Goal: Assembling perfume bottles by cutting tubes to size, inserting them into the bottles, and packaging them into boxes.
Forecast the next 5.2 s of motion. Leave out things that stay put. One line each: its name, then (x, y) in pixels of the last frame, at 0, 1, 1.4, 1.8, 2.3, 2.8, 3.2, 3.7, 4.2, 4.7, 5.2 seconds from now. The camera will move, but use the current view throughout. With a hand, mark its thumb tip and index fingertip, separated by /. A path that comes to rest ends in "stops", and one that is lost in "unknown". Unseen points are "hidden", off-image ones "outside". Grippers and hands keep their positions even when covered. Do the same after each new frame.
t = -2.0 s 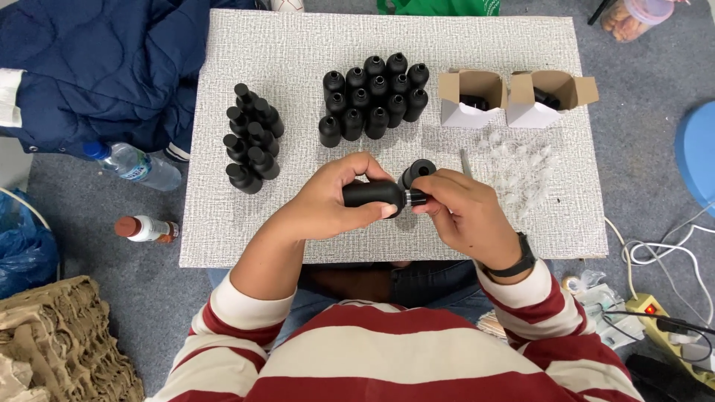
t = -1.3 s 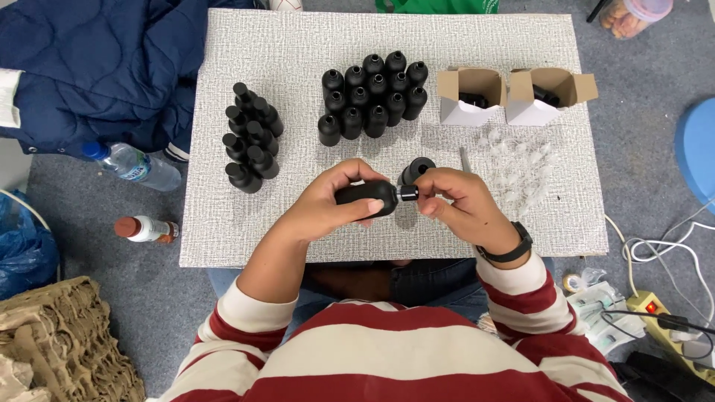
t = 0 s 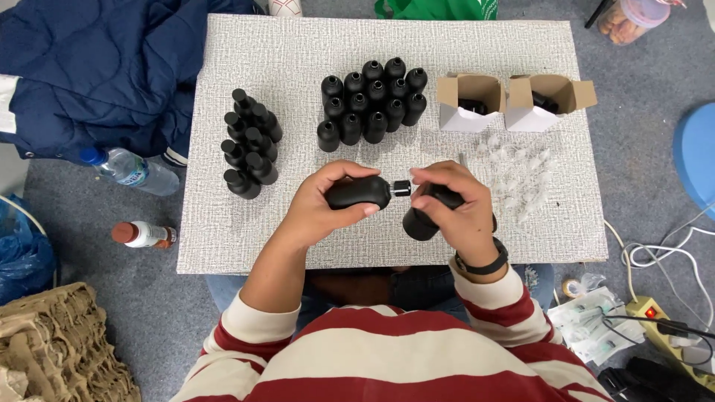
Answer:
black perfume bottle with spray pump: (362, 193) (369, 198) (373, 199) (361, 195) (358, 202) (365, 214) (370, 224) (370, 226) (372, 221) (382, 212) (415, 218)
black cylindrical pressing tool: (429, 212) (452, 206) (471, 188) (437, 179) (435, 201) (443, 217) (456, 228) (453, 228) (450, 221) (449, 204) (467, 161)
left hand: (376, 210)/(372, 176) (383, 213)/(381, 182) (386, 214)/(381, 187) (374, 202)/(370, 183) (372, 223)/(371, 188) (379, 239)/(378, 206) (387, 250)/(381, 210) (385, 253)/(375, 209) (382, 248)/(377, 203) (390, 238)/(386, 194) (418, 237)/(424, 206)
right hand: (409, 202)/(415, 173) (474, 181)/(458, 165) (553, 170)/(519, 170) (457, 172)/(464, 149) (425, 225)/(426, 175) (426, 243)/(430, 195) (437, 252)/(442, 207) (436, 252)/(440, 206) (434, 237)/(440, 196) (451, 200)/(450, 173) (495, 146)/(470, 117)

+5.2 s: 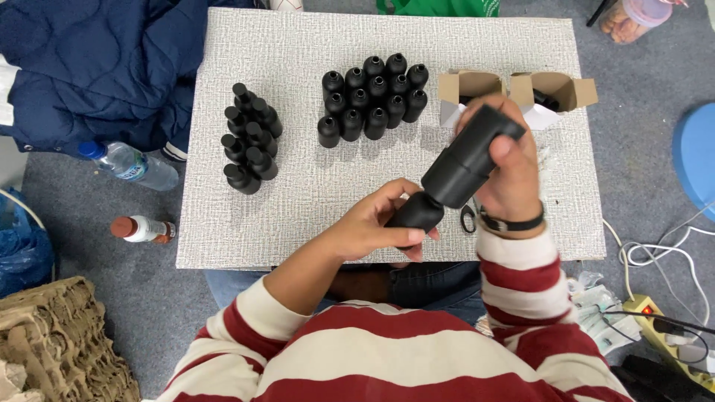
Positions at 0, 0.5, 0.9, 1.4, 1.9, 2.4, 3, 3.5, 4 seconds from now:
black perfume bottle with spray pump: (417, 214) (425, 206) (426, 213) (417, 220) (412, 209) (366, 195) (368, 210) (371, 210) (373, 208)
black cylindrical pressing tool: (470, 157) (490, 127) (486, 134) (468, 140) (462, 135) (436, 163) (431, 209) (440, 210) (440, 209)
left hand: (419, 234)/(426, 202) (408, 205)/(442, 199) (423, 214)/(437, 205) (425, 229)/(429, 208) (425, 224)/(421, 201) (380, 214)/(375, 188) (377, 229)/(370, 205) (379, 234)/(373, 200) (379, 233)/(379, 196)
right hand: (499, 143)/(474, 114) (570, 92)/(519, 46) (569, 80)/(498, 70) (538, 84)/(473, 78) (527, 81)/(475, 69) (478, 158)/(469, 121) (420, 234)/(426, 187) (424, 235)/(436, 186) (426, 239)/(436, 192)

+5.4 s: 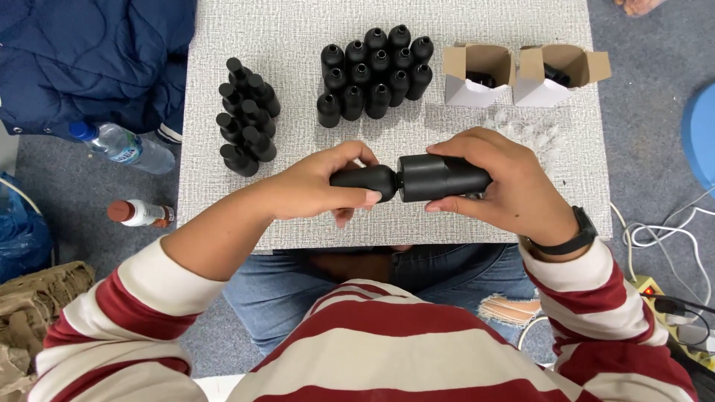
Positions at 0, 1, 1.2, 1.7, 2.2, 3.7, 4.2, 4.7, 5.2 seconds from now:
black perfume bottle with spray pump: (366, 182) (374, 213) (375, 210) (372, 207) (375, 189) (381, 203) (382, 194) (377, 180) (375, 187)
black cylindrical pressing tool: (444, 178) (448, 210) (447, 208) (437, 203) (449, 188) (461, 204) (450, 195) (450, 191) (456, 205)
left hand: (371, 197)/(375, 173) (380, 240)/(376, 213) (379, 237)/(374, 206) (373, 229)/(369, 195) (370, 207)/(377, 180) (386, 232)/(381, 190) (379, 215)/(391, 174) (382, 183)/(386, 157) (387, 172)/(379, 167)
right hand: (431, 204)/(430, 149) (435, 233)/(439, 185) (431, 232)/(434, 181) (419, 228)/(426, 186) (437, 207)/(440, 165) (439, 231)/(447, 180) (442, 205)/(442, 182) (427, 213)/(444, 166) (426, 219)/(453, 175)

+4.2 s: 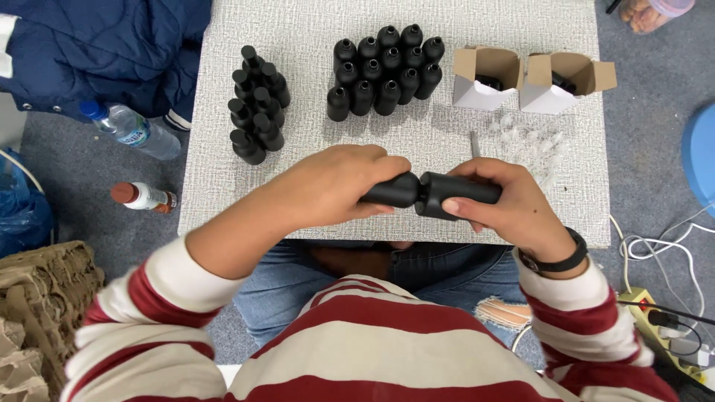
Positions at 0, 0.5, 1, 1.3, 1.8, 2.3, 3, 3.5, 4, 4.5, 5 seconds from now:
black perfume bottle with spray pump: (392, 190) (387, 177) (387, 182) (385, 180) (386, 173) (381, 139) (409, 137) (443, 169) (445, 177) (436, 169) (414, 170)
black cylindrical pressing tool: (458, 197) (459, 192) (465, 204) (465, 202) (446, 204) (436, 166) hidden hidden hidden hidden hidden
left hand: (388, 211)/(402, 171) (392, 180)/(397, 155) (400, 168)/(392, 162) (403, 173)/(393, 163) (411, 179)/(406, 161) (346, 131)/(381, 112) (369, 122)/(438, 146) (405, 188)/(432, 161) (415, 198)/(423, 156) (432, 207)/(415, 147) (417, 188)/(411, 163)
right hand: (450, 206)/(450, 183) (435, 213)/(454, 167) (434, 217)/(464, 175) (434, 221)/(459, 176) (453, 203)/(441, 187) (435, 176)/(448, 156) (429, 151)/(444, 118) (487, 176)/(467, 131) (495, 168)/(470, 139) (481, 163)/(461, 133) (437, 154)/(432, 140)

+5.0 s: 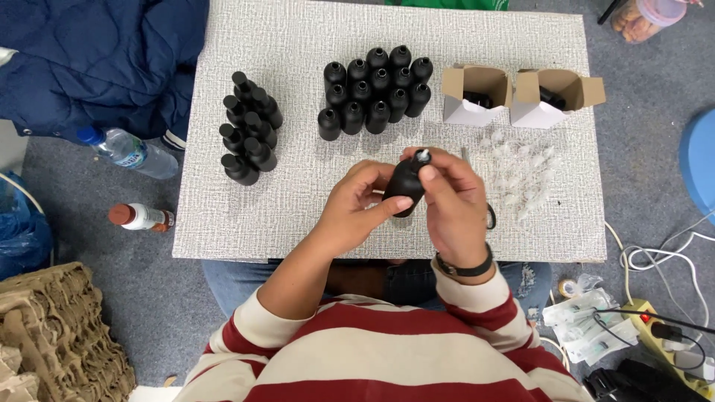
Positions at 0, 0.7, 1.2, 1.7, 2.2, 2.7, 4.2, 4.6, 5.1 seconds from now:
black perfume bottle with spray pump: (406, 185) (396, 166) (389, 175) (382, 185) (380, 194) (390, 184) (385, 168) (376, 168) (359, 173)
black cylindrical pressing tool: hidden hidden (418, 169) (418, 169) (418, 169) (418, 169) (418, 169) (418, 169) (444, 157)
left hand: (409, 203)/(404, 178) (381, 171)/(380, 160) (377, 158)/(376, 148) (371, 155)/(378, 148) (368, 156)/(385, 156) (388, 168)/(389, 146) (383, 175)/(383, 147) (363, 162)/(376, 151) (360, 176)/(355, 160)
right hand: (427, 170)/(422, 156) (385, 190)/(412, 131) (375, 195)/(389, 150) (402, 194)/(383, 177) (401, 199)/(374, 186) (404, 201)/(397, 185) (400, 191)/(400, 181) (397, 171)/(424, 130) (470, 149)/(469, 129)

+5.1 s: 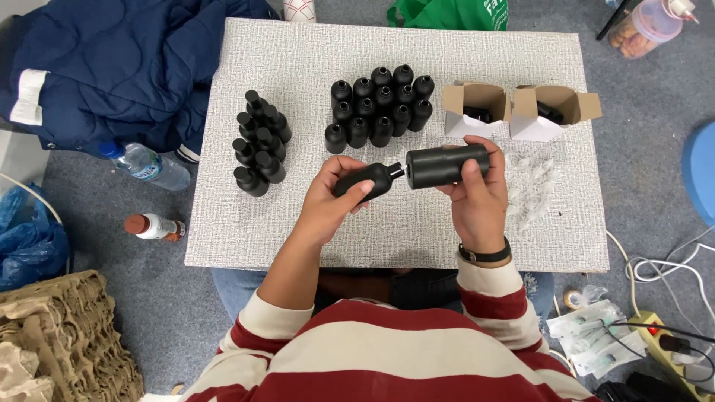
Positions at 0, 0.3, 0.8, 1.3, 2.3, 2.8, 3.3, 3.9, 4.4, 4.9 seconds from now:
black perfume bottle with spray pump: (366, 182) (366, 185) (371, 188) (376, 188) (343, 189) (354, 183) (374, 193) stops
black cylindrical pressing tool: (447, 165) (448, 166) (439, 169) (446, 169) (429, 174) stops
left hand: (367, 184)/(362, 169) (374, 192)/(364, 171) (383, 195)/(371, 174) (395, 204)/(379, 174) (348, 189)/(345, 179) (324, 167)/(368, 183) (390, 205)/(377, 183) stops
right hand: (472, 158)/(471, 139) (477, 157)/(473, 133) (464, 158)/(463, 135) (449, 170)/(467, 140) (414, 179)/(439, 150) (417, 179)/(439, 146) (483, 103)/(482, 94) (475, 98)/(478, 107) (476, 107)/(477, 109) (474, 100)/(478, 105)

